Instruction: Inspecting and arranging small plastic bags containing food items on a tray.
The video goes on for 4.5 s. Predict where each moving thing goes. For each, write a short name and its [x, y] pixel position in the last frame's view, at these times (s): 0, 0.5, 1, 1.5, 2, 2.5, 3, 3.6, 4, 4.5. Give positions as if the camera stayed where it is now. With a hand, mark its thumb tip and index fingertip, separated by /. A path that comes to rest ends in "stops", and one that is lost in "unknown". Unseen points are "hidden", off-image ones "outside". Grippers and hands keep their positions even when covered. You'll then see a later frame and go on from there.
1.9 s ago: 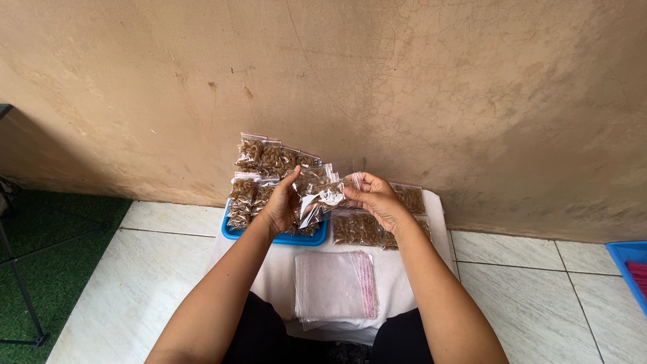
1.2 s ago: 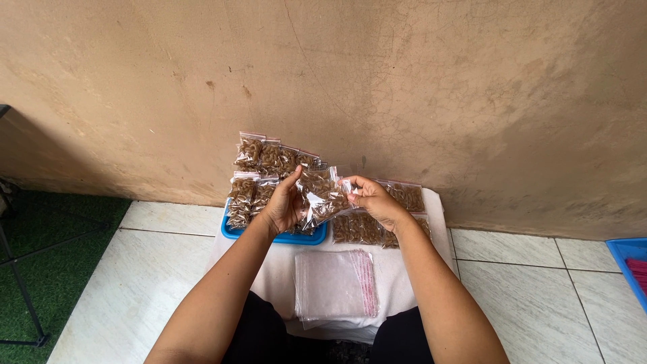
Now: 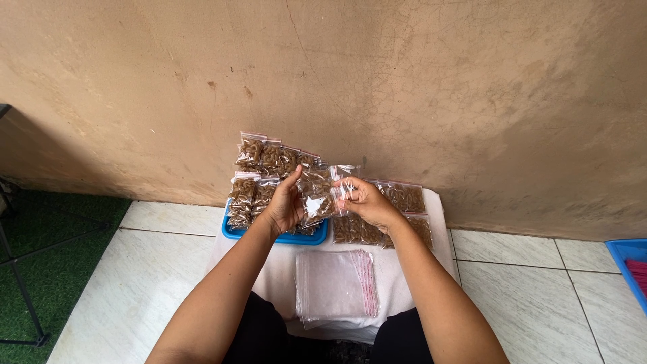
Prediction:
clear bag of brown snack packets: [322, 194] [321, 194] [322, 196] [321, 189] [316, 173] [328, 168] [335, 179] [332, 189] [329, 188] [329, 183]
left hand: [298, 161]/[311, 178] [301, 160]/[312, 177] [307, 169]/[316, 180] [322, 200]/[315, 177] [313, 182]/[299, 169] [316, 183]/[310, 170] [316, 188]/[310, 175] [334, 203]/[331, 191] [335, 194]/[326, 195] [330, 205]/[325, 192]
right hand: [338, 204]/[336, 183] [330, 210]/[336, 185] [330, 211]/[332, 186] [331, 208]/[342, 189] [345, 177]/[353, 194] [326, 192]/[328, 186] [344, 197]/[347, 187] [337, 215]/[339, 193] [339, 208]/[341, 196] [337, 201]/[339, 196]

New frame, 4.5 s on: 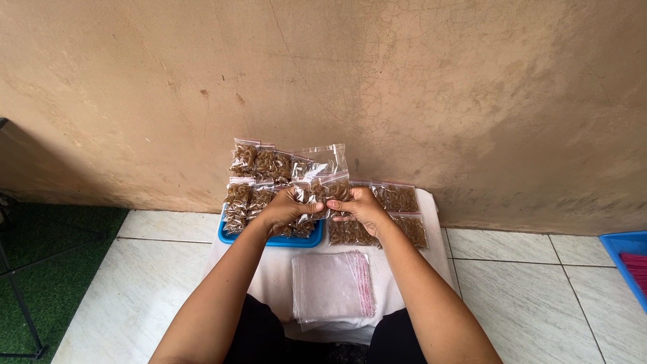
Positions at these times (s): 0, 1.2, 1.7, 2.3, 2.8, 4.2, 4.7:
left hand: [322, 207]/[318, 195] [320, 199]/[318, 187] [318, 197]/[317, 191] [320, 198]/[318, 191] [305, 191]/[310, 198] [317, 201]/[316, 195] [319, 201]/[317, 191]
right hand: [330, 204]/[332, 198] [334, 194]/[333, 194] [334, 191]/[332, 190] [331, 203]/[334, 200] [341, 186]/[335, 192] [334, 204]/[335, 200] [330, 200]/[333, 195]

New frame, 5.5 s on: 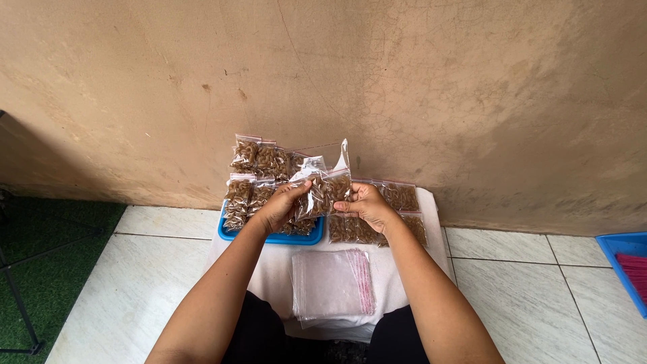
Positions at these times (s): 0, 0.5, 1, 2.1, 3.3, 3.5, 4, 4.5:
left hand: [306, 184]/[310, 189] [302, 185]/[305, 196] [318, 215]/[318, 192] [320, 199]/[322, 185] [323, 195]/[320, 193] [321, 205]/[319, 189] [321, 200]/[318, 188] [320, 200]/[318, 192]
right hand: [335, 204]/[336, 191] [339, 193]/[335, 190] [334, 199]/[332, 189] [335, 209]/[339, 196] [331, 206]/[333, 197] [333, 205]/[333, 200] [331, 192]/[331, 192] [335, 191]/[333, 188]

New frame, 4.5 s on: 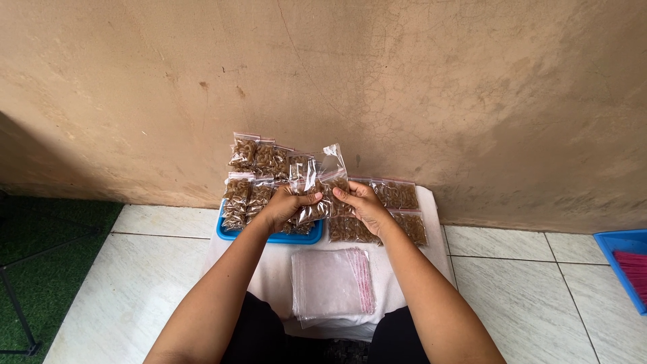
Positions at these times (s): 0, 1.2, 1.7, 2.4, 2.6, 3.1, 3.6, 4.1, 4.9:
clear bag of brown snack packets: [319, 190] [336, 202] [337, 202] [339, 209] [339, 209] [331, 205] [329, 205] [340, 189] [315, 181]
left hand: [320, 198]/[317, 189] [309, 184]/[317, 191] [308, 177]/[319, 170] [306, 186]/[315, 187] [307, 187]/[311, 193] [299, 187]/[302, 192] [298, 187]/[301, 193] [291, 187]/[306, 170] [325, 180]/[314, 167]
right hand: [334, 188]/[332, 186] [358, 182]/[354, 177] [364, 181]/[360, 174] [369, 186]/[371, 188] [368, 187]/[372, 191] [370, 183]/[368, 183] [341, 201]/[337, 190] [348, 191]/[348, 181] [326, 225]/[311, 200]

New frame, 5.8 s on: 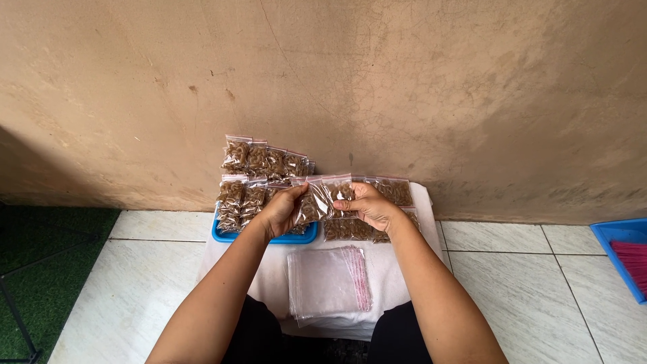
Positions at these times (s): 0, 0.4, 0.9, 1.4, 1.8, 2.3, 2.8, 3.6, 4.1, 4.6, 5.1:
clear bag of brown snack packets: [323, 198] [322, 196] [320, 194] [322, 196] [325, 198] [326, 200] [329, 199] [361, 176] [348, 184] [343, 189] [342, 190]
left hand: [302, 186]/[310, 189] [320, 206]/[316, 197] [319, 202]/[316, 189] [319, 204]/[318, 191] [320, 203]/[319, 190] [317, 192]/[319, 193] [316, 187]/[319, 191] [332, 167]/[335, 168] [332, 179]/[331, 179] [328, 191]/[324, 189] [331, 186]/[328, 188]
right hand: [335, 205]/[332, 192] [334, 200]/[333, 189] [334, 204]/[336, 193] [337, 202]/[338, 197] [339, 194]/[338, 192] [342, 193]/[340, 190] [347, 185]/[344, 186] [380, 173]/[380, 169] [361, 179]/[365, 178] [357, 185]/[364, 181] [362, 184]/[369, 178]

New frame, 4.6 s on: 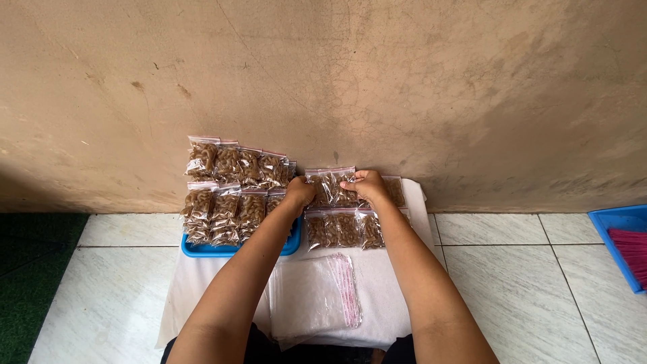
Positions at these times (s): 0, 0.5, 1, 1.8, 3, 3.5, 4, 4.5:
empty clear zip bag: [314, 294] [314, 294] [314, 294] [314, 294] [314, 294] [314, 294] [322, 284] [301, 267]
left hand: [314, 187]/[311, 185] [317, 184]/[314, 186] [313, 189]/[314, 182] [331, 201]/[326, 179] [310, 186]/[315, 172] [255, 212]/[264, 203] [230, 255]/[241, 242] [283, 270]/[272, 239]
right hand: [345, 182]/[353, 177] [351, 180]/[359, 172] [352, 183]/[356, 175] [335, 206]/[331, 183] [358, 200]/[350, 192] [345, 268]/[344, 258] [334, 276]/[335, 267] [324, 260]/[325, 246]

